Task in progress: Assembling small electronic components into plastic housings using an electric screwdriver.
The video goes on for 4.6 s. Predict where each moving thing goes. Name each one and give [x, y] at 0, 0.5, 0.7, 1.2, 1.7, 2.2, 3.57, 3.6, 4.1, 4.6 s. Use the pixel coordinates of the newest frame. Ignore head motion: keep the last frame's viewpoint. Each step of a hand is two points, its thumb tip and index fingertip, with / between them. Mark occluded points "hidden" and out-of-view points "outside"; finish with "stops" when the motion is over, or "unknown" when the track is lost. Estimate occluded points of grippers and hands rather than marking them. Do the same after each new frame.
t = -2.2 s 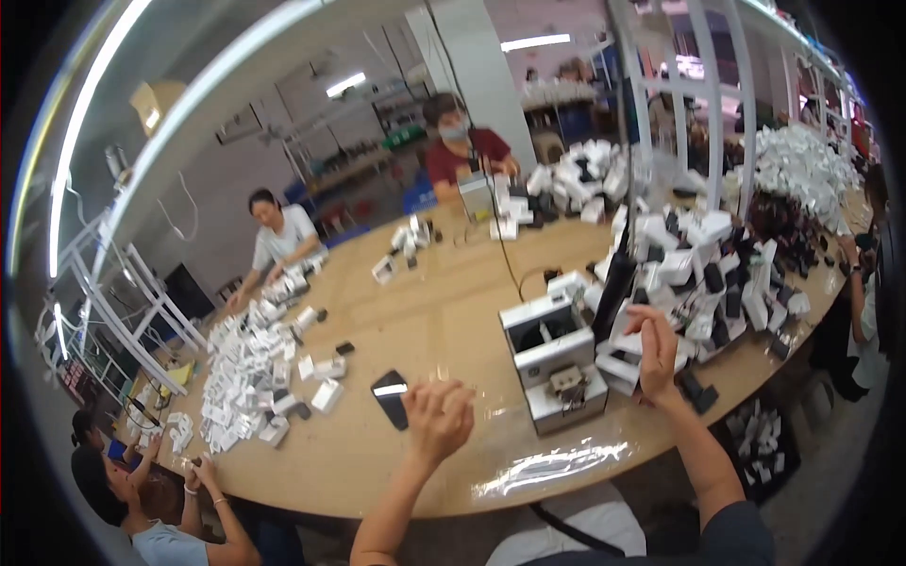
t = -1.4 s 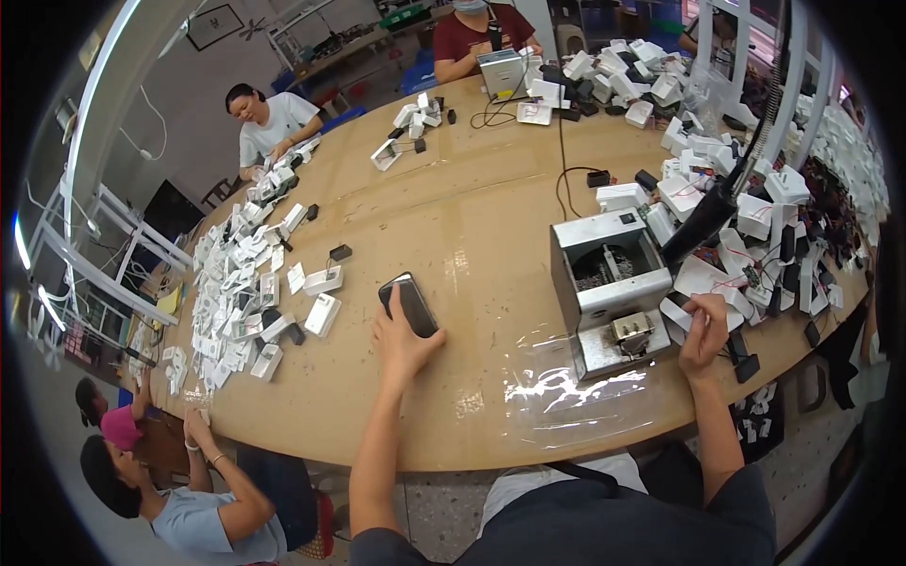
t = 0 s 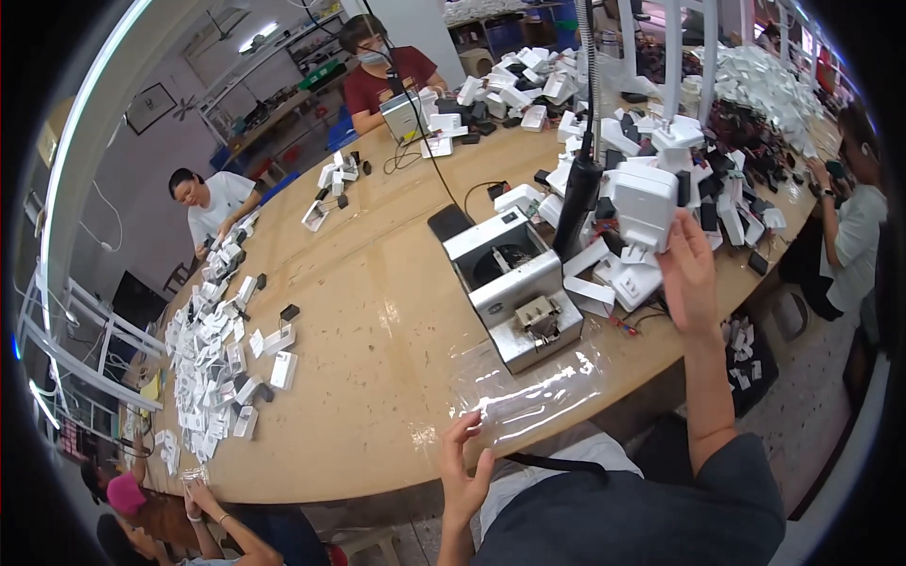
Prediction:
white plastic housing with wired circuit board: [644, 207] [450, 421] [455, 426] [477, 447] [491, 447] [487, 443] [481, 454] [481, 455] [487, 451] [489, 447]
left hand: [490, 450]/[471, 416] [448, 425]/[443, 410] [446, 427]/[447, 422] [463, 452]/[459, 441] [532, 486]/[531, 475] [448, 458]/[436, 442] [460, 433]/[456, 421] [458, 432]/[455, 421] [468, 434]/[460, 418] [485, 446]/[481, 433]
right hand: [668, 230]/[652, 212] [500, 451]/[483, 426] [516, 464]/[490, 451] [498, 477]/[479, 463] [505, 482]/[492, 453] [505, 471]/[487, 443] [494, 485]/[480, 442] [495, 483]/[482, 439] [507, 478]/[491, 441] [510, 476]/[496, 421]

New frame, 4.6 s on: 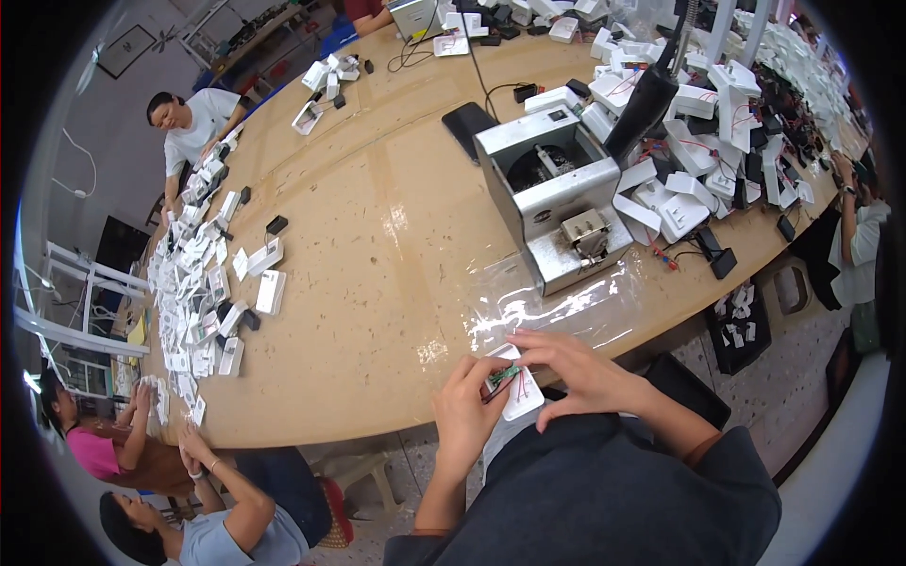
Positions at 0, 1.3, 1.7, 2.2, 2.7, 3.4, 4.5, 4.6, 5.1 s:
white plastic housing with wired circuit board: [514, 382] [541, 377] stops
black corded electric screwdriver: [641, 115] [655, 151] [650, 157] [635, 178] [667, 250] [706, 190] [598, 160] [612, 169] [605, 320]
left hand: [507, 380]/[504, 364] [538, 374]/[538, 356] stops
right hand: [537, 417]/[527, 353] [717, 169]/[611, 125] [710, 176]/[608, 126] [680, 233]/[602, 125] [730, 294]/[646, 162] [772, 223]/[688, 108] [663, 185]/[557, 128] [659, 203]/[578, 118] [665, 370]/[579, 248]

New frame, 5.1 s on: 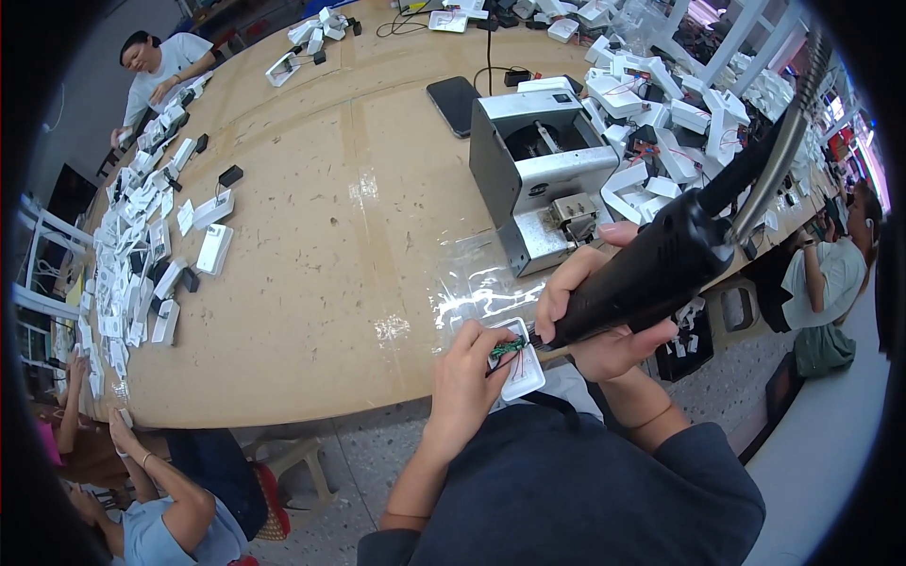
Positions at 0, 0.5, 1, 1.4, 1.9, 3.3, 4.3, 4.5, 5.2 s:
white plastic housing with wired circuit board: [515, 359] [525, 347] [511, 343] [507, 326] [513, 346] [524, 347] [524, 349] [524, 350] [447, 296]
black corded electric screwdriver: [640, 280] [650, 261] [643, 252] [621, 272] [621, 285] [652, 251] [623, 269] [621, 269] [744, 44]
left hand: [513, 356]/[508, 338] [521, 346]/[520, 325] [505, 338]/[510, 318] [503, 326]/[503, 305] [513, 344]/[510, 325] [522, 344]/[520, 327] [518, 339]/[516, 321] [517, 339]/[516, 321] [449, 295]/[440, 277]
right hand: [687, 339]/[591, 216] [684, 318]/[601, 214] [685, 300]/[613, 196] [659, 317]/[592, 228] [660, 331]/[591, 232] [687, 308]/[620, 186] [659, 335]/[587, 215] [657, 332]/[584, 210] [788, 102]/[719, 19]

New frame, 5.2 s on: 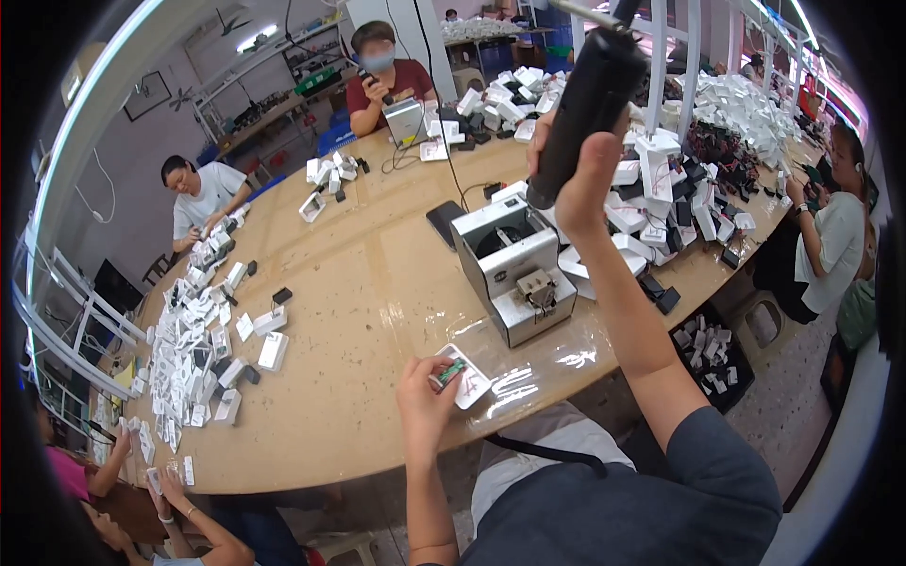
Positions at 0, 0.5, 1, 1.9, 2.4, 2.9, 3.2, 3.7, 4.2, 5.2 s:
black corded electric screwdriver: [583, 116] [550, 164] [585, 144] [557, 69] hidden hidden hidden hidden outside [790, 116]
left hand: [464, 375]/[455, 362] [449, 366]/[438, 351] [487, 338]/[483, 315] [590, 129]/[538, 74] unknown
right hand: [613, 143]/[575, 101] [558, 156]/[547, 154] [606, 133]/[582, 127] [655, 98]/[623, 54] outside unknown

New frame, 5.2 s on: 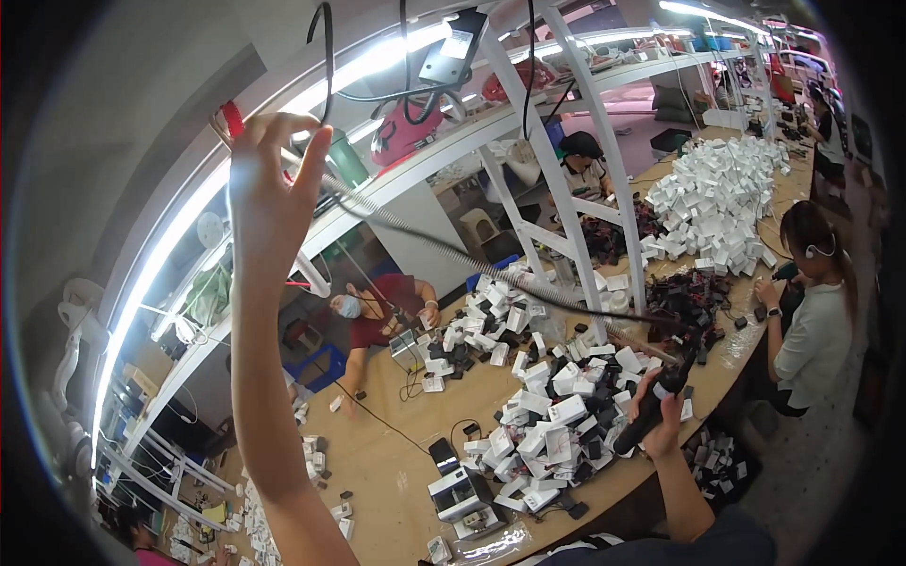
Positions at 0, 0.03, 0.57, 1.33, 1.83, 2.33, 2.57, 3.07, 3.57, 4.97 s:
black corded electric screwdriver: [654, 405] [653, 406] [550, 494] [547, 505] [544, 491] [541, 423] [540, 333] [333, 3] [332, 13] [429, 456]
left hand: [314, 129]/[303, 118] [316, 129]/[307, 121] [385, 107]/[411, 120] [422, 391]/[398, 367] [389, 459]/[398, 447] [384, 519]/[368, 468] [395, 488]/[390, 439] unknown
right hand: [674, 388]/[653, 371] [667, 394]/[649, 376] [545, 509]/[559, 479] [542, 520]/[547, 499] [526, 507]/[542, 479] [507, 432]/[522, 413] [510, 333]/[561, 303] outside [302, 38]/[315, 24] [445, 244]/[428, 237]

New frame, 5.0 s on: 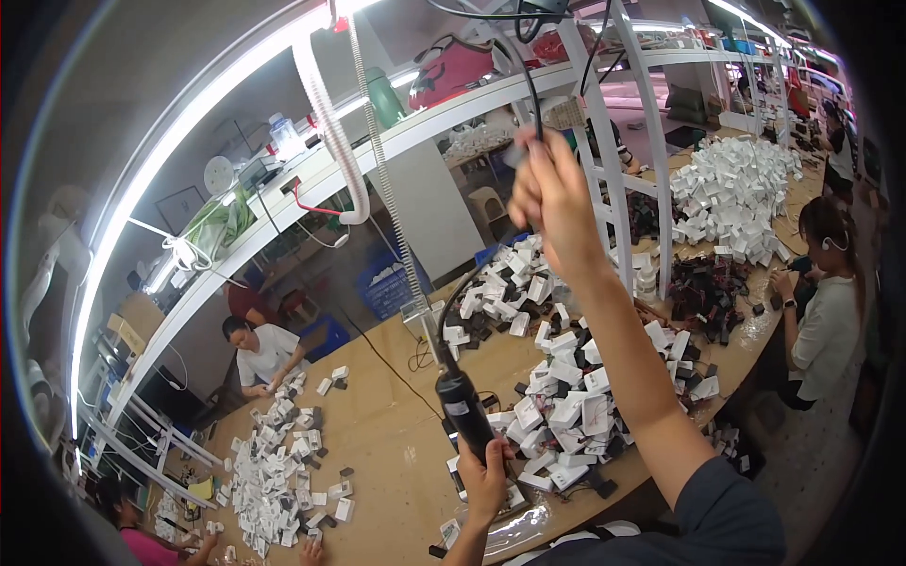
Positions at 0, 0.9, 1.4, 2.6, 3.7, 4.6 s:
black corded electric screwdriver: [469, 420] [500, 397] [504, 374] [451, 188] [427, 167] [560, 334]
left hand: [495, 439]/[495, 435] [516, 419]/[507, 417] [520, 397]/[509, 397] [469, 216]/[473, 229] [453, 193]/[458, 209] [570, 360]/[564, 366]
right hand: [538, 155]/[513, 150] [420, 92]/[405, 91] outside outside outside [366, 5]/[369, 5]

